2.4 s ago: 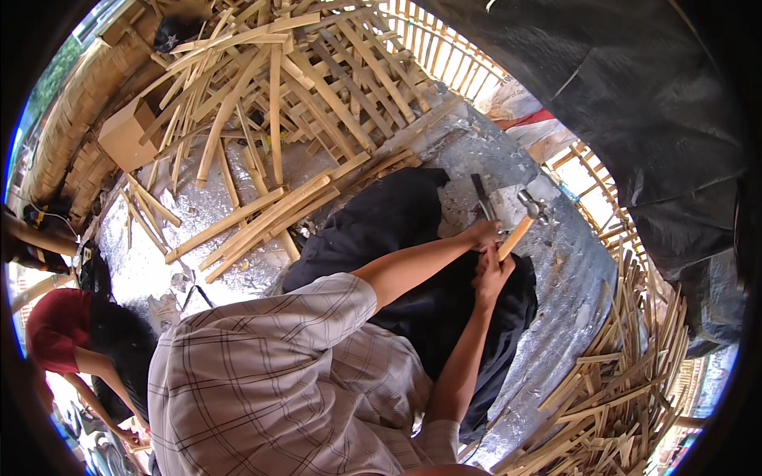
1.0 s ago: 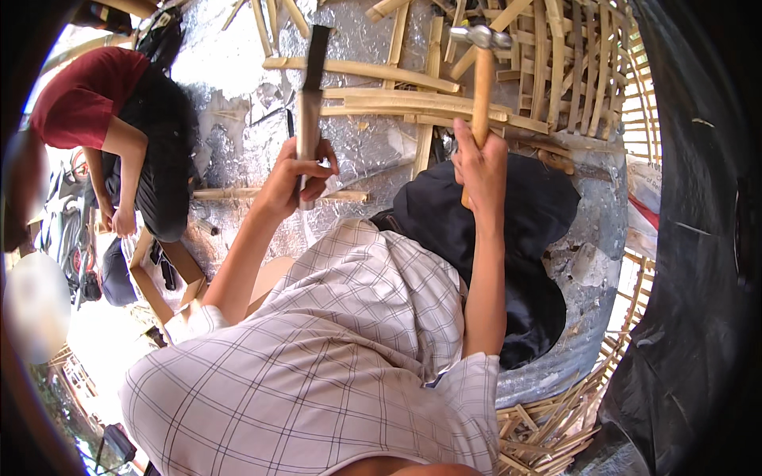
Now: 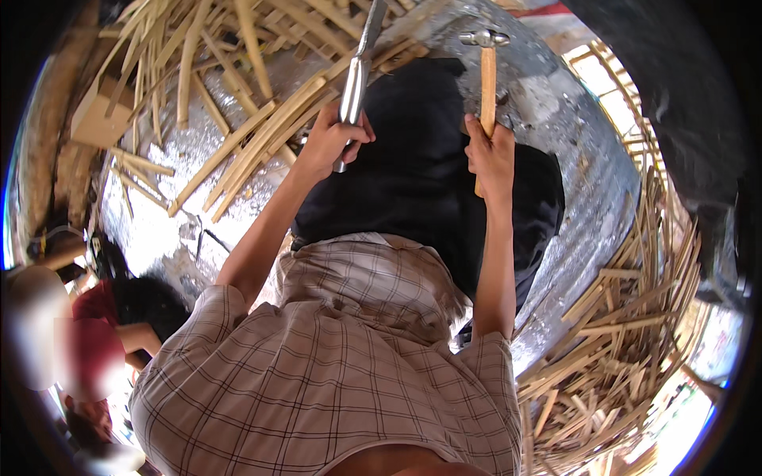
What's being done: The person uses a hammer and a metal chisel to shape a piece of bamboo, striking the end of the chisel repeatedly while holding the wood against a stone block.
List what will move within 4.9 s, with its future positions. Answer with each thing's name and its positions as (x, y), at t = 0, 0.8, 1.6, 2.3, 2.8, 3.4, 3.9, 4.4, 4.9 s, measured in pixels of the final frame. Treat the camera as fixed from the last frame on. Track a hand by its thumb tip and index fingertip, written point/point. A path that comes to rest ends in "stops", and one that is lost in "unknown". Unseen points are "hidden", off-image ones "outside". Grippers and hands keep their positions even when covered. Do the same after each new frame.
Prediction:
hammer with wooden handle: (488, 98) hidden (528, 152) (523, 122) (536, 119) (532, 125) (521, 112) (516, 113) (514, 120)
metal chisel: (357, 79) hidden (445, 94) (501, 107) (505, 104) (506, 112) (492, 104) stops
left hand: (364, 136)/(359, 127) outside (441, 125)/(438, 121) (486, 127)/(480, 129) (489, 129)/(480, 127) (489, 133)/(481, 134) (480, 125)/(474, 123) stops

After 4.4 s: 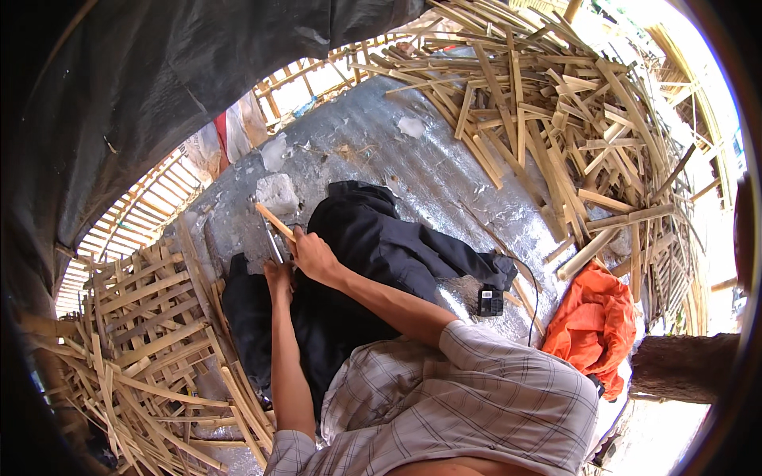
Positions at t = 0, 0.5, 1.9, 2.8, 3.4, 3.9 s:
hammer with wooden handle: (279, 225) (286, 226) (288, 225) (284, 225) (294, 218) (288, 219)

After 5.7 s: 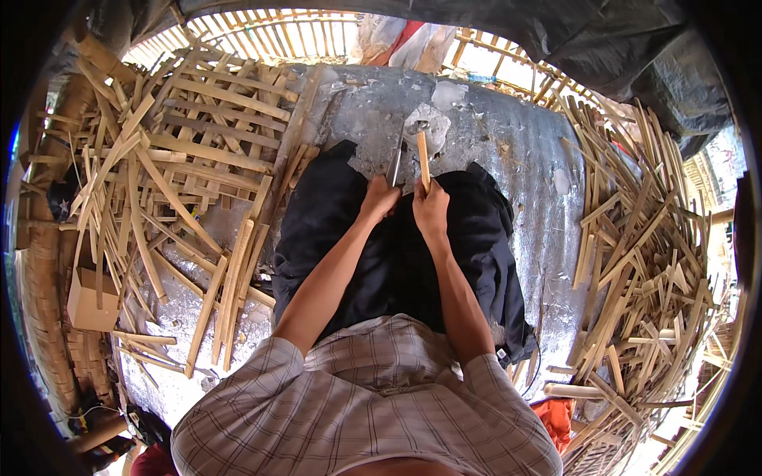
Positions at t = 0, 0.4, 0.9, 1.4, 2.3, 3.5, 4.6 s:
hammer with wooden handle: (424, 162) (414, 172) (430, 160) (462, 165) (452, 166) (431, 187) (432, 187)
metal chisel: (395, 162) (387, 170) (400, 160) (420, 165) (407, 155) (378, 152) (380, 180)
left hand: (396, 188)/(394, 191) (396, 176)/(393, 183) (409, 178)/(397, 186) (416, 196)/(408, 196) (408, 184)/(401, 186) (400, 165)/(392, 172) (398, 152)/(397, 156)
right hand: (418, 179)/(422, 187) (408, 176)/(410, 193) (421, 168)/(416, 187) (453, 165)/(448, 185) (439, 167)/(444, 189) (420, 186)/(431, 192) (422, 184)/(429, 192)

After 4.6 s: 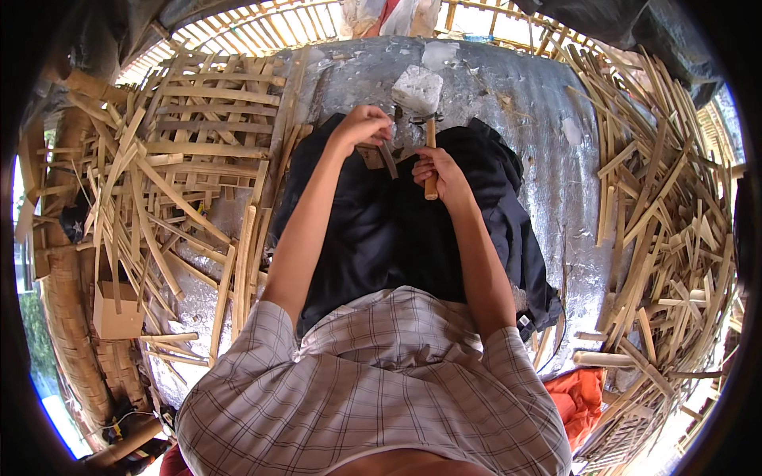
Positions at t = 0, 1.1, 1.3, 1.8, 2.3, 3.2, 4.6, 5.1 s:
hammer with wooden handle: (431, 150) (425, 156) (425, 155) (425, 155) (425, 156) (424, 158) (425, 160) (396, 165)
left hand: (390, 119)/(390, 123) (380, 83)/(378, 81) (379, 82)/(376, 82) (376, 75)/(375, 76) (375, 74)/(374, 77) (384, 81)/(382, 83) (386, 81)/(389, 60) (376, 89)/(378, 71)
right hand: (420, 148)/(429, 156) (412, 164)/(426, 170) (413, 164)/(428, 169) (414, 165)/(428, 171) (414, 165)/(428, 171) (412, 169)/(423, 173) (417, 178)/(428, 182) (399, 198)/(402, 185)

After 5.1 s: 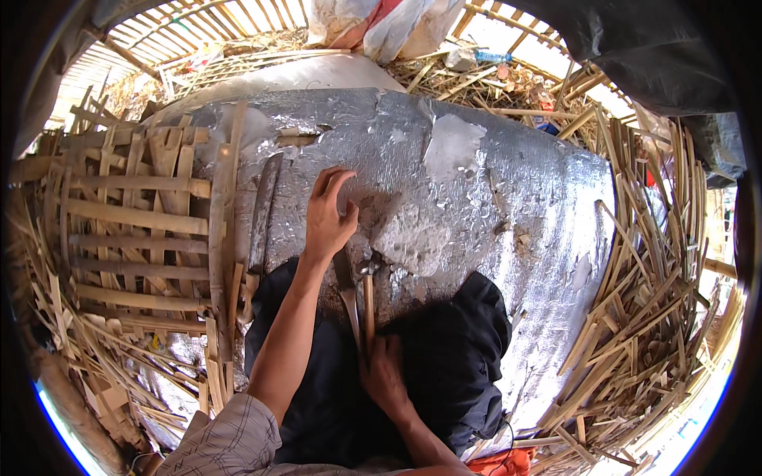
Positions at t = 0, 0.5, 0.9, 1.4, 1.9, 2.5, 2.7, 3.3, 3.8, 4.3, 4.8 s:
left hand: (349, 202)/(354, 174) (344, 209)/(353, 178) (347, 214)/(349, 189) (343, 218)/(341, 194) (350, 213)/(339, 193) (347, 199)/(340, 179) (345, 195)/(340, 178) (351, 276)/(397, 248) outside/(437, 450) (266, 392)/(371, 363) (145, 400)/(150, 367)
right hand: (370, 359)/(374, 343) (379, 352)/(381, 345) (488, 169)/(488, 165) (482, 127)/(493, 127) (478, 125)/(490, 126) (481, 123)/(492, 117) (493, 179)/(503, 175) (378, 466)/(411, 442) (445, 286)/(433, 264) (391, 397)/(391, 385) (646, 373)/(655, 369)

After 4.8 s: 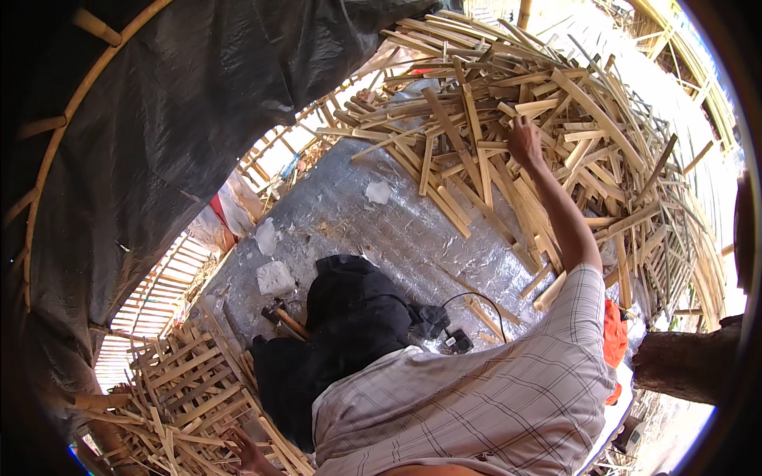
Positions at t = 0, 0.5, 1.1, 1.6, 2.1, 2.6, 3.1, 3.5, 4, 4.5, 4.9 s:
hammer with wooden handle: (290, 322) (290, 322) (290, 322) (290, 322) (290, 322) (290, 322) (290, 322) (290, 322) (279, 327) (278, 331) (268, 332)
metal chisel: (277, 322) (277, 322) (277, 322) (277, 322) (277, 322) (277, 322) (277, 322) (278, 325) (275, 328) (272, 333) (262, 332)
wide pale bamboo strip: hidden hidden hidden hidden (350, 69) (243, 303) (238, 317) (239, 306) (246, 288) (251, 275) (251, 276)
left hand: (224, 460)/(222, 439) (239, 356)/(250, 354) (242, 430)/(250, 429) (249, 397)/(244, 393) (320, 342)/(313, 334) (288, 353)/(294, 343) (293, 328)/(282, 330) (307, 327)/(286, 330) (293, 326)/(292, 326) (274, 320)/(277, 318) (274, 324)/(274, 317)
right hand: (509, 132)/(510, 118) (564, 92)/(568, 92) (556, 93)/(559, 84) (553, 85)/(550, 62) (351, 48)/(345, 30) (233, 285)/(216, 271) (229, 306)/(215, 293) (225, 292)/(221, 280) (234, 272)/(235, 260) (242, 258)/(246, 248) (243, 264)/(246, 254)

